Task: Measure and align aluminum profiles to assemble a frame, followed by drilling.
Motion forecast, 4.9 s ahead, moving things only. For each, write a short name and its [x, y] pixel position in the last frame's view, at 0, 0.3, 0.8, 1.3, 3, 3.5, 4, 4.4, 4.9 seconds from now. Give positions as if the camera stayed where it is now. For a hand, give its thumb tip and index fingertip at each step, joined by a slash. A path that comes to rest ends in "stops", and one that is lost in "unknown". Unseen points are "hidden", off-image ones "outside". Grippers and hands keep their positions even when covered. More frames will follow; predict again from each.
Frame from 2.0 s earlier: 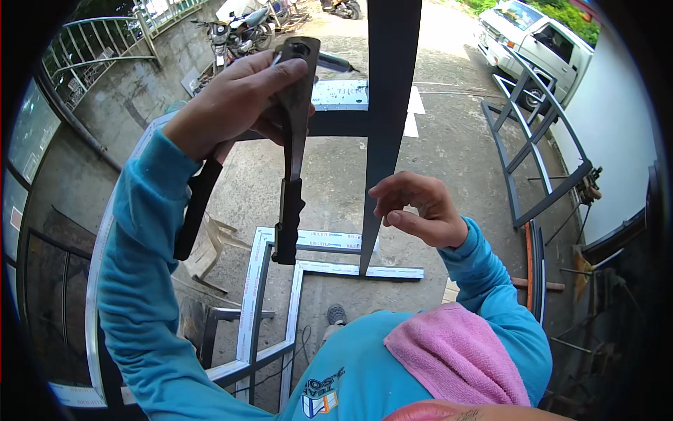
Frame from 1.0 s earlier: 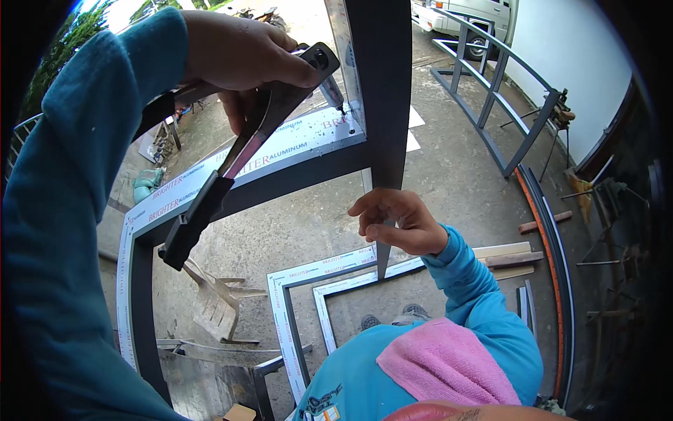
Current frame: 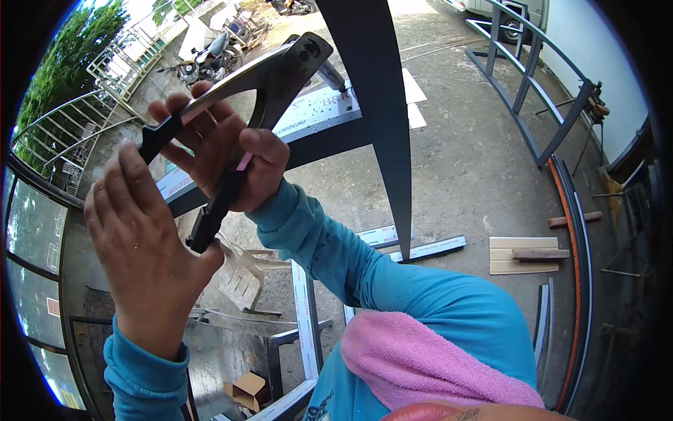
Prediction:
hand rivet gun with black grips: [240, 121] [250, 116] [224, 175] hidden [241, 328] [230, 345] [223, 357] stops
left hand: [189, 240]/[127, 136] [189, 226]/[171, 166] unknown
right hand: [253, 129]/[199, 75] [260, 82]/[233, 98] [268, 93]/[218, 60] [233, 78]/[210, 95] [229, 349]/[229, 347] [232, 361]/[235, 364] [367, 334]/[362, 332] [506, 308]/[505, 305] [529, 245]/[526, 243]

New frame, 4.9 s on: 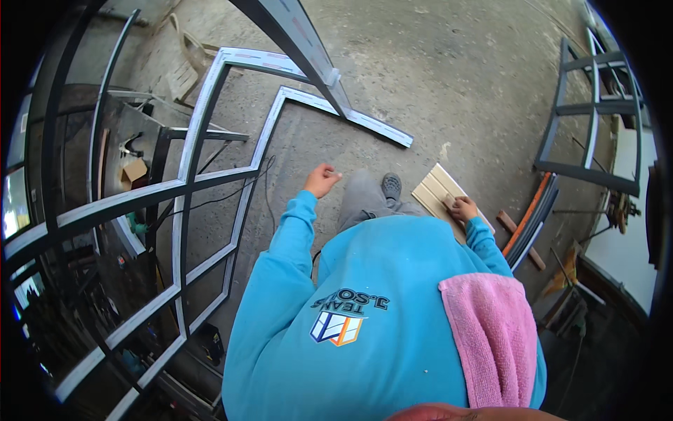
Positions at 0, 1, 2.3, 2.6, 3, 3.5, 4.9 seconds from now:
long aluminum profile with brackets: [100, 116] [100, 116] [100, 116] [106, 106] [117, 72] [131, 42] hidden
left hand: [336, 177]/[328, 173] outside [201, 38]/[204, 41] [221, 15]/[226, 14] [131, 44]/[134, 46] [130, 32]/[133, 34] unknown
right hand: [454, 201]/[453, 197] [489, 61]/[488, 61] [143, 25]/[137, 29] [124, 51]/[112, 58] [131, 27]/[131, 34] outside outside

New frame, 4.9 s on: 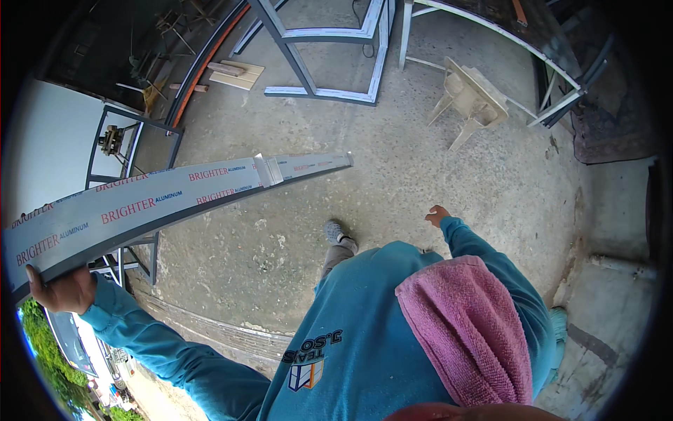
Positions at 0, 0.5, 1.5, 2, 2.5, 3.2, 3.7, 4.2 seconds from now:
long aluminum profile with brackets: [137, 205] [110, 138] [160, 9] outside outside outside outside outside
left hand: [31, 269]/[31, 235] [68, 159]/[68, 149] [145, 3]/outside unknown
right hand: [423, 218]/[427, 209] [334, 173]/[340, 169] [156, 19]/[157, 8] outside outside outside outside outside

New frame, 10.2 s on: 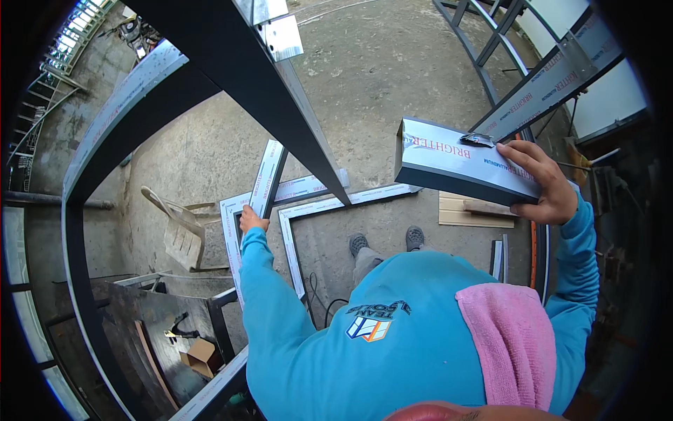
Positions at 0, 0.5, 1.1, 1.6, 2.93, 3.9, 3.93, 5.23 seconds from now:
short aluminum profile with torn film: [468, 165] [476, 190] [501, 179] [514, 54] [550, 60] [545, 56] [544, 56] [533, 52]
short aluminum profile: [265, 187] [275, 206] stops
left hand: [266, 221]/[249, 209] [370, 243]/[365, 215] [414, 219]/[417, 121] [421, 73]/[435, 20] [378, 37]/outside [391, 23]/outside [394, 24]/outside [400, 40]/[400, 27]
right hand: [527, 210]/[504, 148] [500, 222]/[485, 168] [614, 139]/[605, 89] [595, 142]/[598, 100] [578, 110]/[614, 104] [587, 111]/[613, 96] [587, 111]/[613, 96] [582, 107]/[607, 93]

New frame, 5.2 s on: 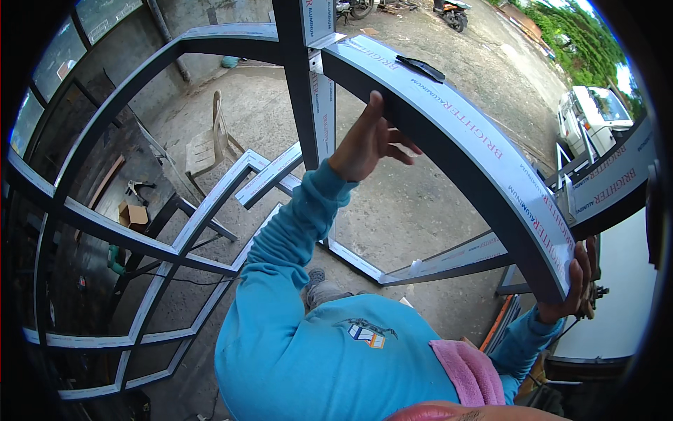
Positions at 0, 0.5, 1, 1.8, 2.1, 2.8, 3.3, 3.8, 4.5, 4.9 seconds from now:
long aluminum profile with brackets: [605, 189] [605, 189] [605, 189] [605, 189] [605, 189] [580, 210] [580, 207] [594, 183] [596, 180] [602, 162]
short aluminum profile with torn film: [468, 142] [471, 141] [461, 135] [491, 169] [499, 175] [513, 155] [511, 148] [494, 131] [492, 129] [486, 121]
left hand: [378, 98]/[403, 101] [328, 78]/[329, 44] [325, 76]/[328, 44] [471, 272]/[486, 213] [528, 268]/[531, 234] [534, 221]/[539, 169] [529, 214]/[536, 179] [529, 213]/[535, 181] [528, 207]/[535, 179] [530, 205]/[534, 171]
right hand: [544, 267]/[579, 260] [545, 266]/[582, 258] [545, 268]/[580, 256] [527, 241]/[565, 220] [532, 244]/[576, 229] [545, 241]/[580, 202] [540, 242]/[575, 196] [543, 238]/[577, 193] [542, 239]/[577, 192] [543, 232]/[577, 189]

